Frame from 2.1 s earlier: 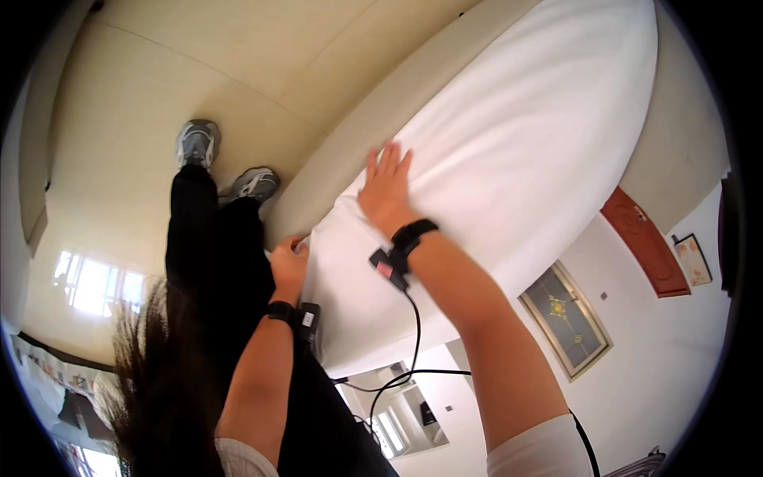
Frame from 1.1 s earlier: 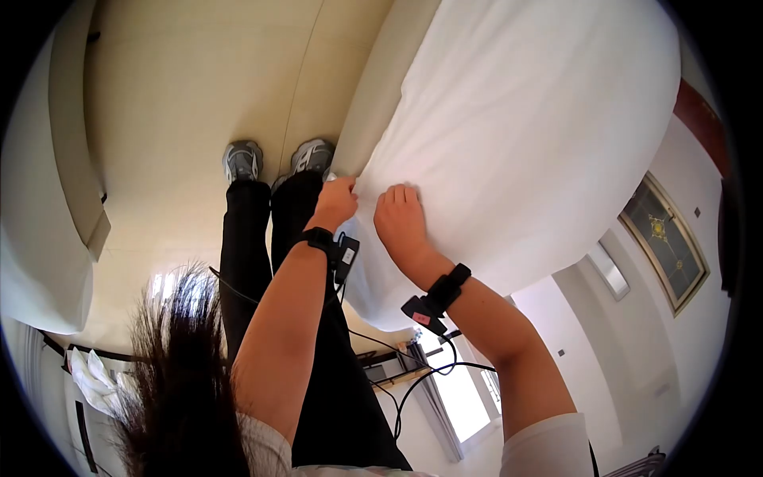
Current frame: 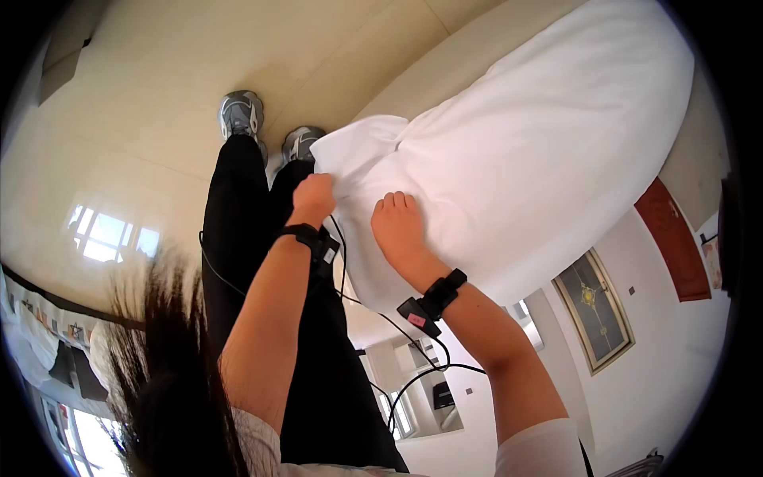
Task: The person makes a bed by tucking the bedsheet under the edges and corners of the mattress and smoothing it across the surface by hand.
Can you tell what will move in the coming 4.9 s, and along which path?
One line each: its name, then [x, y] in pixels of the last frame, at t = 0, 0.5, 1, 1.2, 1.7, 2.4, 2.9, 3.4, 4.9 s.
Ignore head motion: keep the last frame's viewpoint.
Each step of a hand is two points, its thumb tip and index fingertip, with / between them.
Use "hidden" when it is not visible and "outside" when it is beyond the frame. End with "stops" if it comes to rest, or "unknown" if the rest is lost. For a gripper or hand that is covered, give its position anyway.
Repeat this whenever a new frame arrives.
white bedsheet: [507, 173] [504, 180] [520, 170] [528, 171] [520, 173] [502, 184] [507, 179] [532, 167] [522, 158]
left hand: [322, 194]/[321, 190] [356, 164]/[355, 142] [381, 190]/[380, 169] [382, 192]/[376, 175] [385, 187]/[377, 180] [389, 220]/[379, 214] [388, 218]/[378, 210] [383, 203]/[372, 194] [349, 228]/[360, 225]
right hand: [385, 217]/[386, 211] [401, 170]/[396, 138] [409, 188]/[403, 153] [410, 184]/[403, 154] [397, 176]/[398, 166] [414, 168]/[417, 152] [414, 166]/[418, 150] [401, 164]/[404, 162] [401, 154]/[407, 144]

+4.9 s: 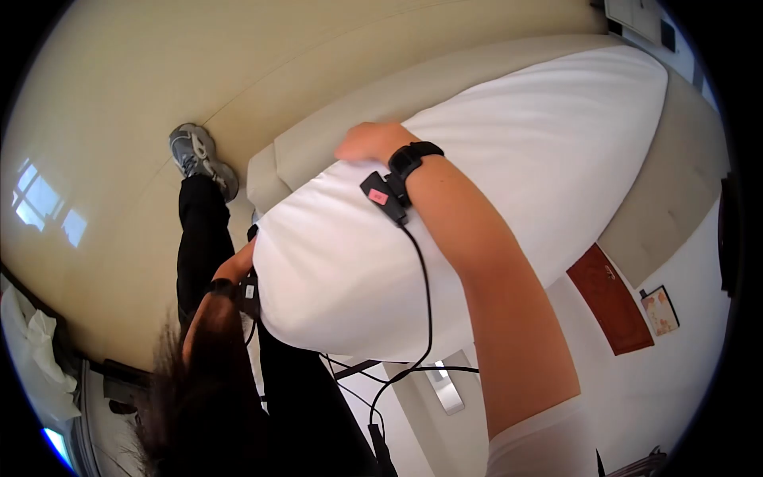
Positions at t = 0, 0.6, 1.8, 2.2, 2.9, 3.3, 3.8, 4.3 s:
white bedsheet: [471, 179] [533, 203] [496, 214] [490, 212] [472, 200] [470, 198] [466, 199] [424, 227]
left hand: [273, 231]/[285, 234] [269, 222]/[284, 233] [259, 229]/[269, 240] [286, 247]/[293, 245] [285, 239]/[289, 231] [276, 233]/[289, 236] [267, 238]/[278, 244] [264, 232]/[277, 238]
right hand: [347, 151]/[355, 148] [384, 206]/[385, 191] [280, 215]/[298, 211] [284, 221]/[301, 215] [282, 216]/[298, 209] [283, 213]/[299, 206] [293, 196]/[303, 193] [382, 138]/[394, 129]

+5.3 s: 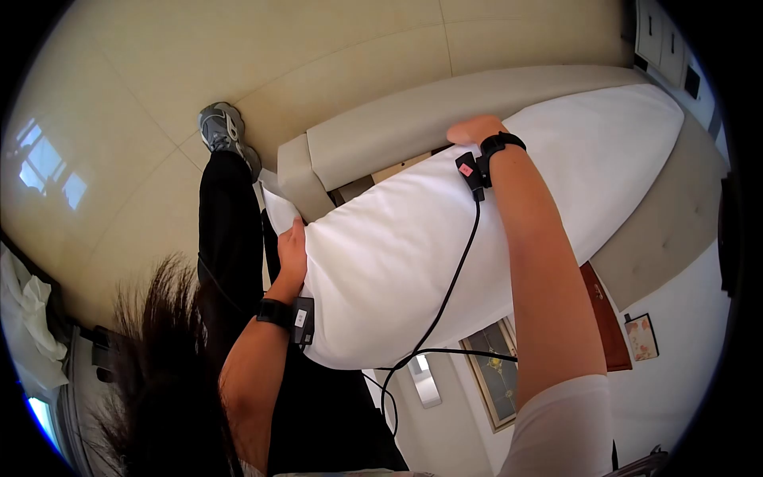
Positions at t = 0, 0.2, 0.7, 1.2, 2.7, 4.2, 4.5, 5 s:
white bedsheet: [459, 227] [469, 221] [472, 224] [473, 228] [631, 275] [578, 135] [587, 127] [585, 118]
left hand: [300, 219]/[309, 241] [297, 211]/[307, 236] [294, 196]/[300, 218] [293, 193]/[299, 205] [72, 30]/[72, 32] [479, 65]/[469, 62] [487, 59]/[481, 50] [488, 51]/[485, 48]
right hand: [460, 134]/[461, 128] [467, 131]/[470, 130] [459, 134]/[462, 133] [455, 130]/[465, 117] [330, 456]/[327, 430] [534, 51]/[523, 42] [547, 50]/[545, 44] [543, 36]/[540, 36]

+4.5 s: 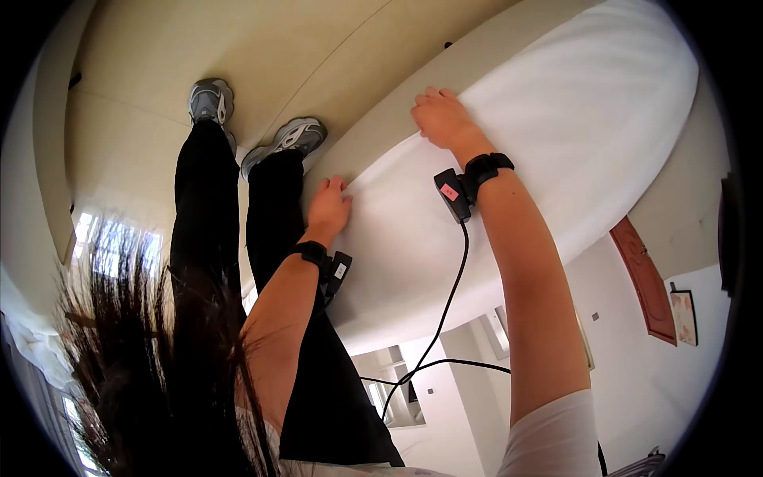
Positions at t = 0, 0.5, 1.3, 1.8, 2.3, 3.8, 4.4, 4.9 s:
white bedsheet: [525, 179] [520, 170] [505, 175] [484, 195] [461, 206] [523, 199] [532, 173] [536, 169]
left hand: [348, 200]/[343, 187] [350, 184]/[346, 182] [346, 216]/[344, 206] [334, 241]/[333, 228] [315, 244]/[312, 226] [339, 213]/[346, 199] [384, 205]/[379, 189] [382, 209]/[378, 196]
right hand: [427, 130]/[424, 120] [417, 114]/[414, 112] [356, 201]/[356, 197] [332, 219]/[332, 214] [327, 219]/[329, 213] [433, 167]/[428, 153] [415, 174]/[414, 172] [412, 157]/[406, 157]

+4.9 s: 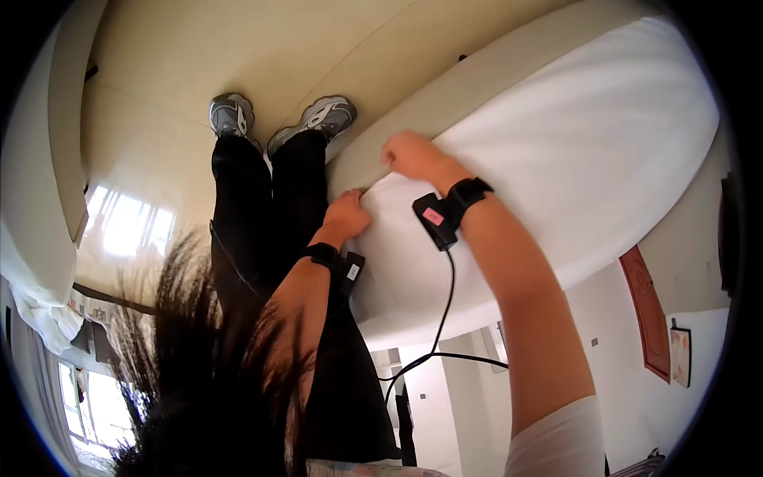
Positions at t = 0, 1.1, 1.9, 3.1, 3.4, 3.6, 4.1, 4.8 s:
white bedsheet: [531, 185] [525, 199] [566, 189] [571, 163] [565, 161] [567, 161] [553, 197] [651, 153]
left hand: [360, 212]/[360, 199] [356, 206]/[362, 194] [389, 144]/[390, 135] [425, 164]/[423, 145] [425, 162]/[420, 143] [415, 169]/[412, 156] [412, 157]/[406, 156] outside
right hand: [393, 164]/[388, 163] [391, 177]/[382, 175] [450, 147]/[445, 140] [452, 146]/[441, 144] [438, 144]/[436, 142] [433, 148]/[432, 149] [536, 80]/[529, 79] [568, 83]/[565, 68]

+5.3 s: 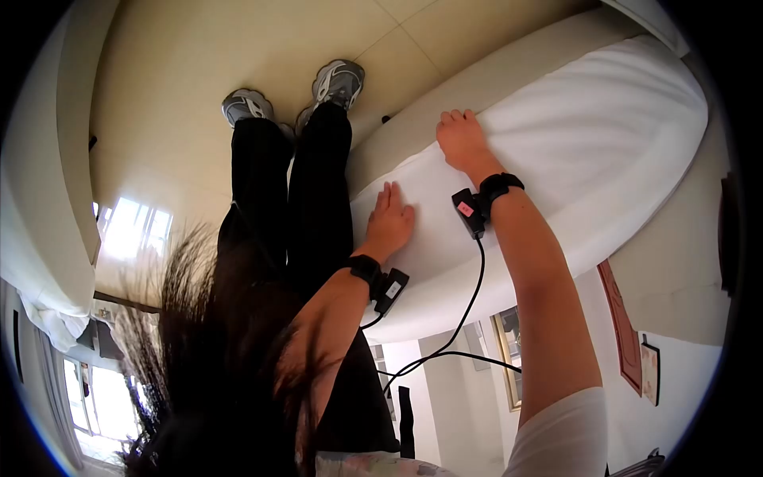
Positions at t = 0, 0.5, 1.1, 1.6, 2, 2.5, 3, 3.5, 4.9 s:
white bedsheet: [536, 185] [536, 185] [539, 175] [543, 177] [536, 165] [538, 166] [535, 177] [521, 173] [533, 189]
left hand: [408, 210]/[391, 185] [390, 206]/[378, 184] [390, 203]/[383, 176] [394, 200]/[390, 171] [414, 160]/[413, 146] [406, 165]/[404, 164] [402, 165]/[402, 162] [385, 189]/[391, 177] [315, 138]/[320, 130]
right hand: [453, 141]/[447, 136] [443, 143]/[439, 140] [445, 159]/[445, 147] [458, 159]/[460, 150] [440, 169]/[436, 144] [440, 162]/[438, 148] [430, 152]/[430, 147] [421, 163]/[416, 163] [432, 161]/[425, 139]

